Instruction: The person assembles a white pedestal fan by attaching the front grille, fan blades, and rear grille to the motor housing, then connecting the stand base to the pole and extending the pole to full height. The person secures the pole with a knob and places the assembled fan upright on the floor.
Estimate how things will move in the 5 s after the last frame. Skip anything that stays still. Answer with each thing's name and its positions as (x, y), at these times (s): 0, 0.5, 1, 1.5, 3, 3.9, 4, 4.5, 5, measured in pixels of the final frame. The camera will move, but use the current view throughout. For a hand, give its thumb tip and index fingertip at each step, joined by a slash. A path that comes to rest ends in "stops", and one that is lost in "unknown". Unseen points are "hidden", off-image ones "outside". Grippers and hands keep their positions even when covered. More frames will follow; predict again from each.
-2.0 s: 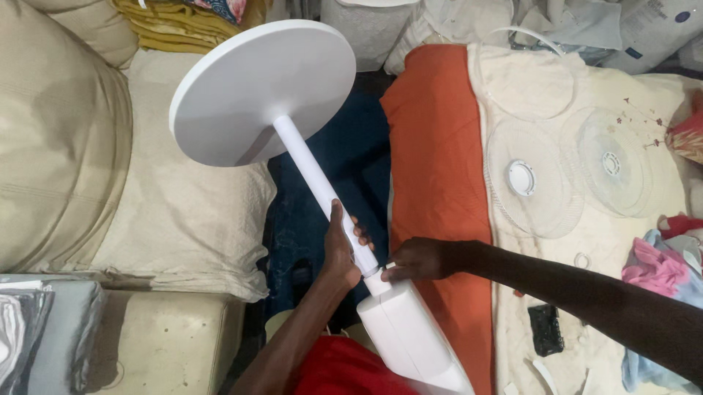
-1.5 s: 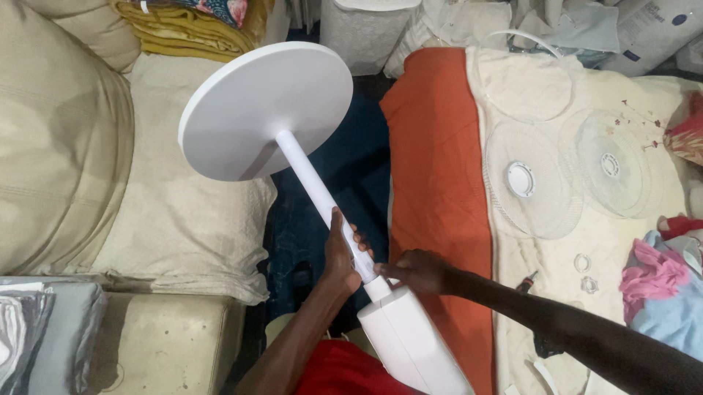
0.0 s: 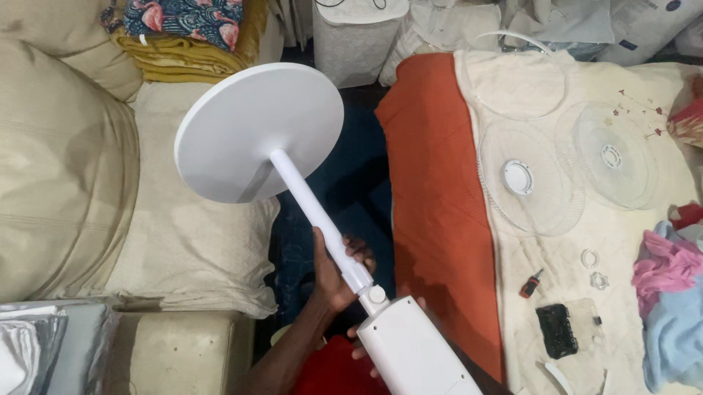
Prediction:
white pedestal fan stand with motor housing: (324, 223) (325, 227) (326, 244) (329, 241) (346, 241) (341, 244) (339, 246) (340, 246) (336, 239)
left hand: (312, 228)/(342, 247) (344, 285)/(321, 262) (364, 316)/(357, 293) (366, 312)/(348, 291) (371, 298)/(364, 316) (366, 306)/(361, 304) (365, 296)/(360, 316) (363, 296)/(363, 320) (331, 228)/(348, 238)
right hand: (420, 294)/(353, 336) (420, 293)/(367, 306) (407, 301)/(387, 306) (403, 304)/(386, 309) (400, 306)/(393, 307) (393, 312)/(387, 311) (393, 312)/(386, 308) (393, 312)/(389, 305) (396, 305)/(387, 309)

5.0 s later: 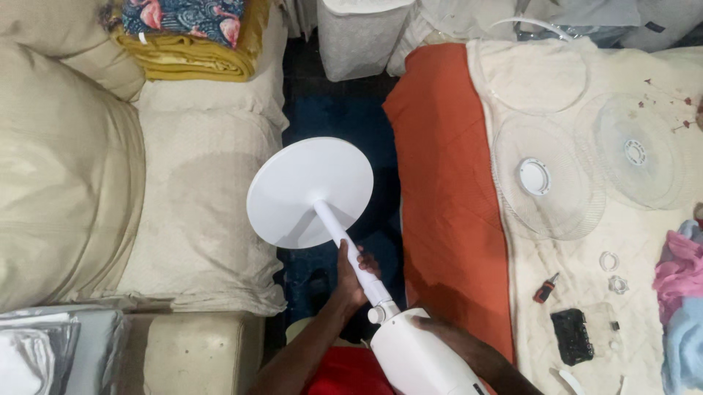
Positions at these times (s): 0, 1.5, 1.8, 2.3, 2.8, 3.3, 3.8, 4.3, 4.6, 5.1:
white pedestal fan stand with motor housing: (348, 250) (322, 258) (321, 257) (320, 257) (321, 257) (324, 257) (325, 251) stops
left hand: (342, 238)/(360, 249) (332, 248)/(341, 267) (332, 248)/(341, 266) (330, 249)/(339, 267) (328, 247)/(338, 264) (332, 249)/(342, 266) (333, 244)/(346, 260) stops
right hand: (411, 322)/(402, 324) (358, 317)/(363, 300) (356, 314)/(365, 298) (380, 312)/(376, 302) (377, 311)/(371, 309) (365, 305)/(361, 310) (366, 306)/(363, 306) (366, 304)/(365, 303) (363, 304)/(359, 303) (366, 309)/(359, 305)

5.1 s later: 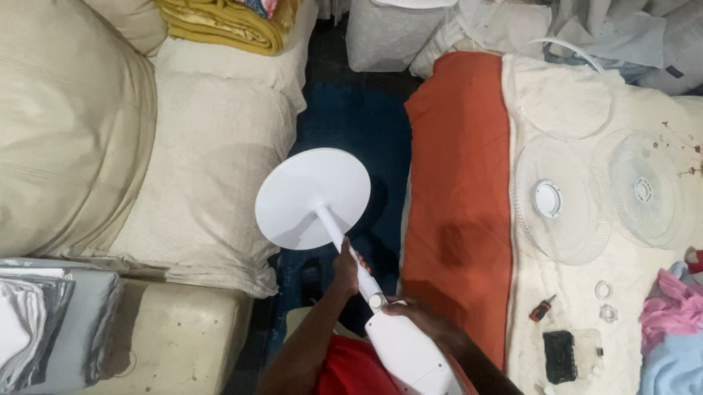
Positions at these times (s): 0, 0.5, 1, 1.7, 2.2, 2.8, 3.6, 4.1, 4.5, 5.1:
white pedestal fan stand with motor housing: (341, 241) (342, 237) (334, 238) (314, 227) (311, 220) (311, 220) (314, 219) (301, 228) stops
left hand: (345, 235)/(355, 252) (348, 232)/(358, 249) (344, 231)/(349, 245) (330, 226)/(331, 234) (327, 218)/(325, 222) (329, 217)/(323, 224) (329, 219)/(323, 225) (310, 222)/(318, 233) (306, 225)/(315, 236) (305, 227)/(315, 239)
right hand: (384, 308)/(375, 302) (389, 306)/(381, 304) (383, 297)/(382, 290) (362, 274)/(377, 283) (357, 264)/(377, 268) (361, 265)/(374, 263) (364, 247)/(363, 261) (347, 279)/(366, 287) (343, 280)/(366, 290) (337, 284)/(363, 295)

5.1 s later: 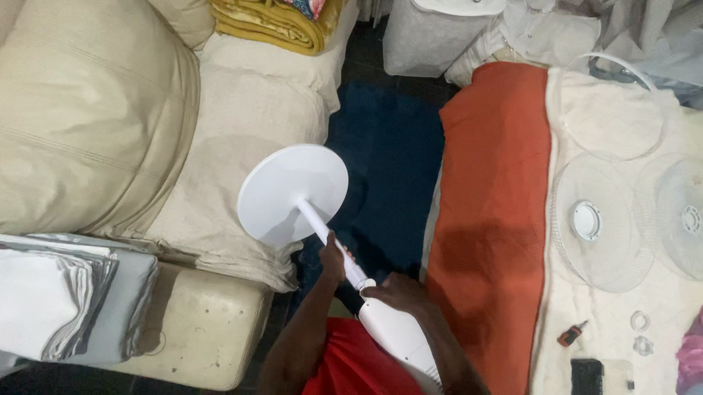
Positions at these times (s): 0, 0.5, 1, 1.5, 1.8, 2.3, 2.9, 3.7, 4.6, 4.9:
white pedestal fan stand with motor housing: (325, 235) (329, 233) (328, 227) (322, 231) (320, 227) (334, 220) (348, 236) (367, 249) (388, 240) (389, 230)
left hand: (331, 233)/(340, 246) (334, 228)/(342, 241) (334, 222)/(342, 234) (330, 226)/(335, 238) (323, 223)/(333, 235) (340, 217)/(346, 230) (357, 231)/(361, 244) (375, 250)/(379, 261) (375, 217)/(393, 223) (377, 198)/(384, 208)
right hand: (363, 295)/(388, 308) (368, 296)/(390, 309) (371, 292)/(395, 306) (364, 300)/(386, 308) (376, 296)/(391, 307) (388, 298)/(395, 312) (408, 298)/(410, 317) (422, 317)/(397, 334) (405, 292)/(409, 305) (407, 269)/(392, 275)

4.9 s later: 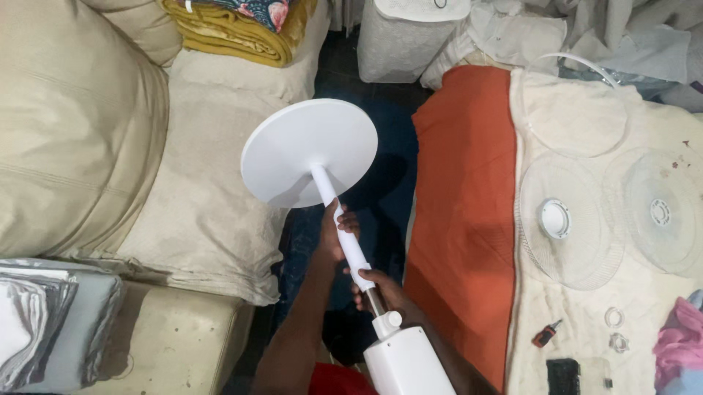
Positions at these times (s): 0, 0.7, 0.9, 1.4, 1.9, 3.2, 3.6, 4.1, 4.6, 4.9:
white pedestal fan stand with motor housing: (344, 233) (337, 231) (337, 231) (328, 225) (319, 225) (316, 226) (320, 225) (324, 226) stops
left hand: (333, 202)/(340, 211) (332, 198)/(334, 208) (331, 197)/(336, 208) (326, 192)/(327, 205) (319, 190)/(320, 204) (311, 190)/(311, 202) stops
right hand: (360, 271)/(347, 278) (342, 275)/(345, 282) (348, 274)/(344, 283) (327, 272)/(334, 264) (346, 261)/(329, 274) (338, 251)/(327, 261) (329, 265)/(347, 250) (328, 265)/(347, 245) (333, 267)/(349, 248) (341, 253)/(347, 260)

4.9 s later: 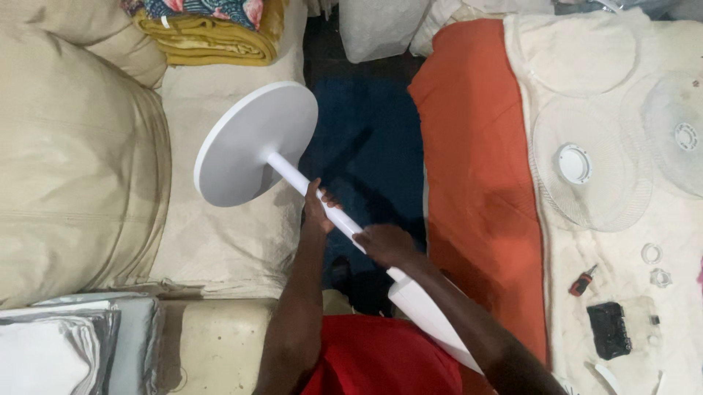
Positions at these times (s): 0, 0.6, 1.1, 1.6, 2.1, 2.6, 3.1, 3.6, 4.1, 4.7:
white pedestal fan stand with motor housing: (341, 218) (339, 225) (340, 227) (338, 230) (339, 231) (334, 234) (329, 238) (330, 238) (344, 231) (355, 240)
left hand: (318, 178)/(321, 192) (315, 185)/(319, 199) (315, 187)/(318, 201) (311, 189)/(315, 203) (309, 192)/(313, 206) (304, 195)/(307, 210) (292, 203)/(299, 215) (312, 205)/(313, 217) (314, 188)/(317, 201) (329, 220)/(347, 225)
right hand: (361, 238)/(368, 245) (351, 266)/(359, 261) (364, 260)/(369, 251) (361, 248)/(366, 254) (383, 230)/(383, 233) (415, 254)/(418, 268) (397, 262)/(387, 285) (415, 283)/(412, 292) (429, 312)/(424, 318) (438, 319)/(432, 324)

